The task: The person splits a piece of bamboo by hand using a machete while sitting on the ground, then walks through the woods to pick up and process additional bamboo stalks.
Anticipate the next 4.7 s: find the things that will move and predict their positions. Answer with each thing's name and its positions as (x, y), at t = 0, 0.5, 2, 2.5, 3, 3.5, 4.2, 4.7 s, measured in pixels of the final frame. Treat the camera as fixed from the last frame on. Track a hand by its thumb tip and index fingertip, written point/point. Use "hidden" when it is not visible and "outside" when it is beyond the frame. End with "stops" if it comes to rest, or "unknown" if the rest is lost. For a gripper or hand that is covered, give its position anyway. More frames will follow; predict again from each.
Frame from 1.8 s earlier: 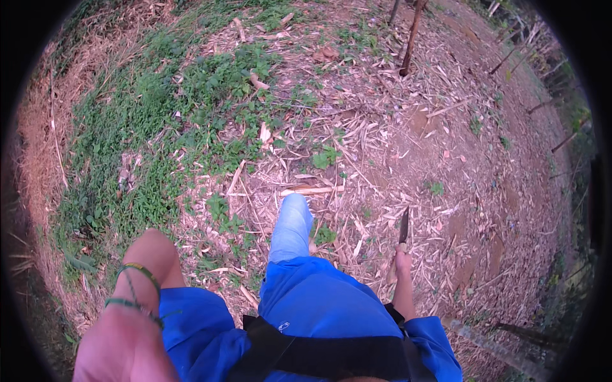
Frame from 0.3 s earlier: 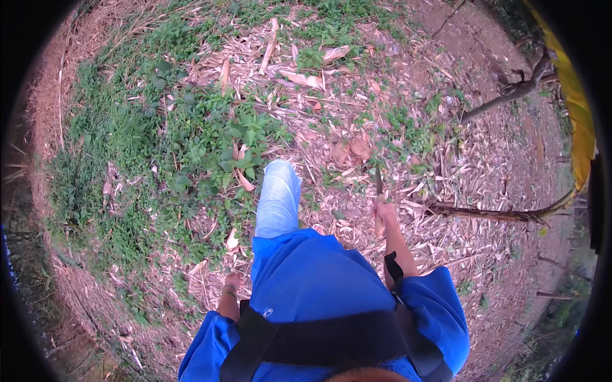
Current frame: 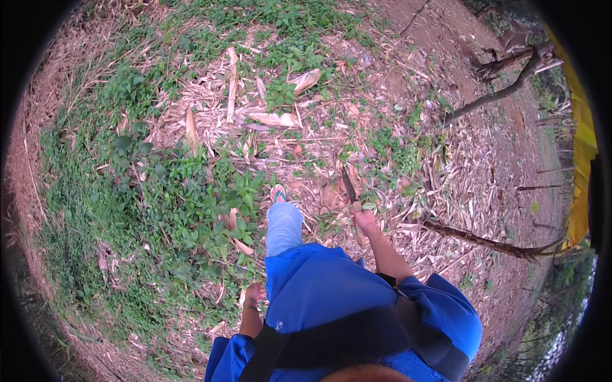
machete with wooden handle: (353, 198) (335, 113) (271, 89) (275, 89) (273, 91) (294, 81) (286, 132) (241, 186)
short pale bamboo piece: (231, 95) (231, 95) (231, 95) (234, 97) (223, 89) (193, 123) (272, 298) (217, 341)
left hand: (260, 280)/(261, 281) (205, 156)/(205, 158) (241, 120)/(228, 123) (236, 117)/(225, 123) (230, 114)/(218, 120) (241, 164)/(237, 178) (330, 281)/(332, 286) (269, 330)/(274, 330)
right hand: (352, 208)/(354, 213) (332, 126)/(333, 131) (272, 95)/(274, 97) (276, 94)/(276, 97) (277, 97)/(279, 100) (302, 85)/(307, 89) (297, 128)/(304, 127) (251, 193)/(255, 187)

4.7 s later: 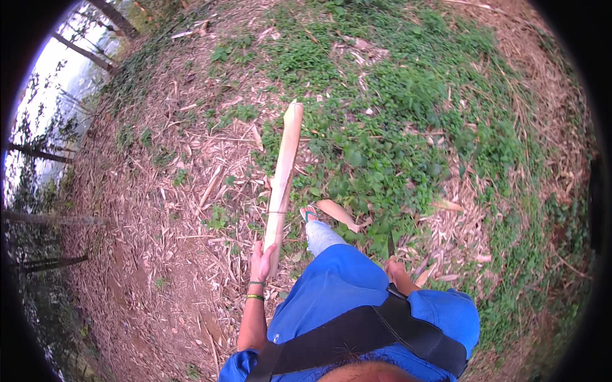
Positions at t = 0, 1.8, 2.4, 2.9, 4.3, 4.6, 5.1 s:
machete with wooden handle: (391, 252) (316, 18) outside hidden outside outside outside
short pale bamboo piece: (282, 186) (244, 4) outside outside outside stops
left hand: (271, 247)/(264, 246) outside/(240, 3) outside outside outside outside outside
right hand: (382, 259)/(384, 263) (314, 20)/(314, 24) outside outside outside outside outside

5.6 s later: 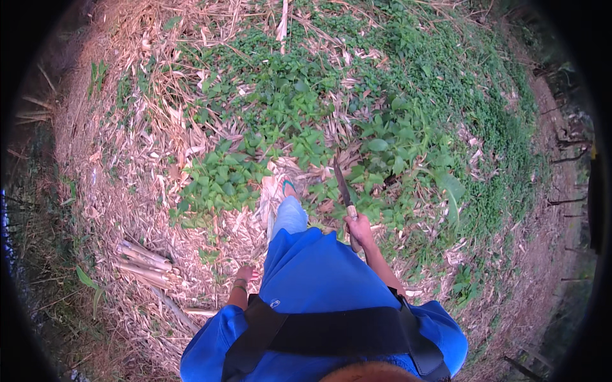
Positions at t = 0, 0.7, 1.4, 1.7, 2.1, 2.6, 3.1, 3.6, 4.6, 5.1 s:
machete with wooden handle: (346, 198) (380, 98) (391, 69) (408, 68) (406, 67) (374, 49) (364, 53) (370, 52) (386, 39) (356, 49)
long tapered bamboo stalk with loose sheaths: (284, 17) (284, 17) (284, 17) (284, 17) (284, 17) (284, 17) (290, 43) (275, 27) outside (287, 65)
left hand: (258, 271)/(255, 270) (246, 146)/(246, 150) (280, 94)/(279, 101) (306, 68)/(306, 76) (300, 70)/(297, 76) (288, 47)/(286, 52) (296, 61)/(290, 62) (284, 53)/(276, 54) (294, 65)/(280, 67) (293, 195)/(276, 199)
right hand: (345, 217)/(348, 221) (372, 112)/(373, 118) (390, 76)/(390, 80) (408, 75)/(409, 80) (405, 72)/(407, 76) (372, 51)/(374, 55) (360, 52)/(362, 55) (368, 53)/(370, 55) (391, 49)/(393, 52) (362, 70)/(365, 72)

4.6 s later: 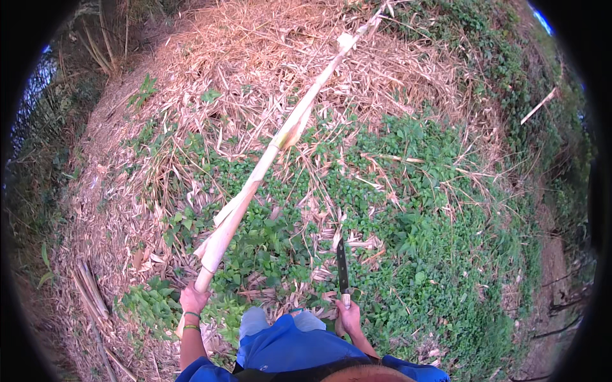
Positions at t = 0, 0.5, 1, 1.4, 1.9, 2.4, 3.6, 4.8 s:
machete with wooden handle: (343, 282) (263, 322) (156, 356) (118, 351) (89, 365) hidden hidden outside
long tapered bamboo stalk with loose sheaths: (271, 155) (132, 381) hidden hidden hidden hidden hidden hidden
left hand: (208, 293)/(196, 285) outside/(160, 377) outside outside unknown
right hand: (338, 301)/(339, 304) (259, 344)/(264, 343) (169, 375)/(171, 367) (130, 369)/(132, 362) (100, 378)/(100, 373) outside unknown

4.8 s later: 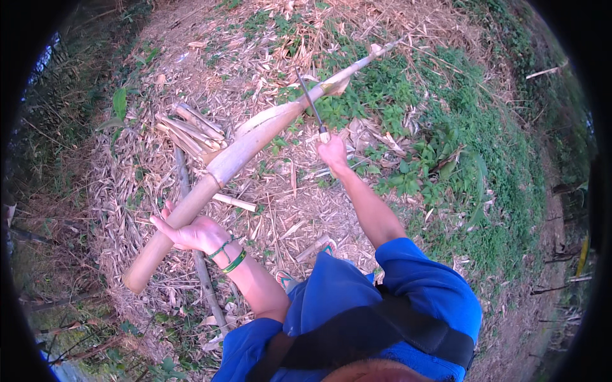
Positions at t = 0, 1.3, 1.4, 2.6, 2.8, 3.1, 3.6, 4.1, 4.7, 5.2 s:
machete with wooden handle: (317, 117) (408, 113) (400, 118) (359, 97) (382, 61) (482, 37) (326, 128) (339, 117) (330, 141) (323, 149)
long tapered bamboo stalk with loose sheaths: (258, 137) (317, 70) (323, 64) (272, 91) (273, 107) (272, 122) (278, 157) (284, 182) (283, 185) (279, 187)
left hand: (156, 217)/(163, 216) (110, 181)/(108, 169) (97, 167)/(100, 156) (142, 163)/(142, 171) (161, 172)/(156, 184) (177, 181)/(171, 192) (182, 230)/(189, 231) (220, 256)/(220, 259) (232, 249)/(230, 253) (230, 249)/(228, 253)
right hand: (319, 143)/(324, 139) (386, 139)/(387, 138) (382, 144)/(383, 143) (357, 129)/(359, 132) (383, 92)/(385, 93) (410, 44)/(404, 43) (340, 153)/(344, 151) (357, 151)/(360, 151) (340, 148)/(344, 144) (338, 166)/(343, 163)

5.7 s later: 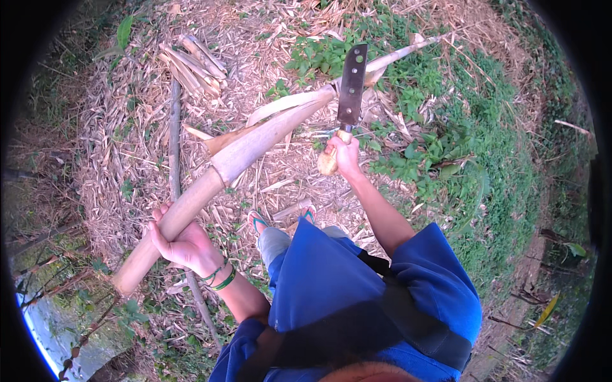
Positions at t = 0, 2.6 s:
machete with wooden handle: (349, 107) (415, 15)
right hand: (333, 139)/(336, 135) (385, 13)/(385, 17)

